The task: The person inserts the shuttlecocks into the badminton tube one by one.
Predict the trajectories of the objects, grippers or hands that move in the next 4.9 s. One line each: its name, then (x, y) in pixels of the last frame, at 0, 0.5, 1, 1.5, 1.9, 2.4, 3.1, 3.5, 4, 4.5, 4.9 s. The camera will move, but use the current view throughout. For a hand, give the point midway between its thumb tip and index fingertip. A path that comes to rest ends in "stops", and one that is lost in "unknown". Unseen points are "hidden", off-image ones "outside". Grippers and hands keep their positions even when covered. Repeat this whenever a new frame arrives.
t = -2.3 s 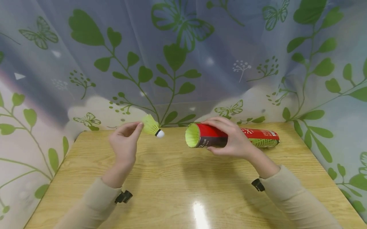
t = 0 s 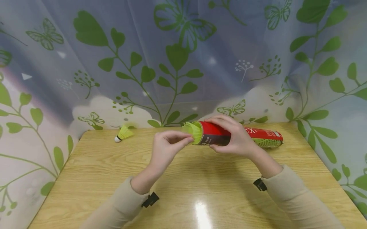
left hand: (192, 137) (190, 140) (193, 137) (196, 136) (197, 137) (197, 138) (197, 138) (188, 139) (171, 138) (154, 138) (140, 133)

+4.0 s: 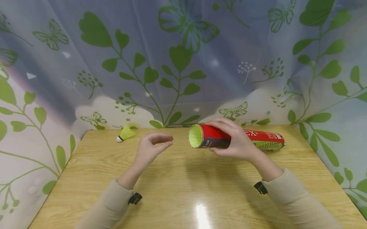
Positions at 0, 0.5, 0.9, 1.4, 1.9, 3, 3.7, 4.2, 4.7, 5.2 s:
yellow shuttlecock: (126, 134) (126, 134) (126, 134) (126, 134) (126, 134) (124, 134) (132, 131) (144, 123) (161, 120) (177, 120)
left hand: (173, 139) (155, 139) (142, 133) (133, 129) (133, 128) (132, 132) (136, 124) (143, 114) (155, 109) (167, 110)

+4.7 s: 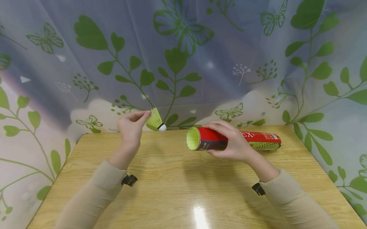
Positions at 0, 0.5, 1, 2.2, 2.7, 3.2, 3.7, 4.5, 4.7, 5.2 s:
yellow shuttlecock: (156, 121) (171, 120) (182, 124) (193, 130) (194, 131) stops
left hand: (151, 111) (163, 111) (174, 117) (190, 134) (191, 135) (194, 135) (197, 137) (197, 138) stops

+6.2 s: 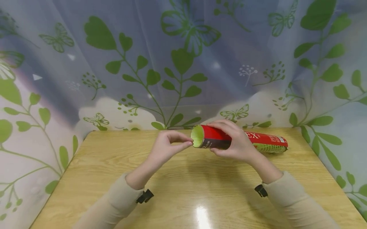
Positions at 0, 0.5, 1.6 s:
red badminton tube: (239, 141) (234, 143) (223, 148)
left hand: (192, 141) (176, 144) (156, 146)
right hand: (208, 137) (199, 141) (181, 145)

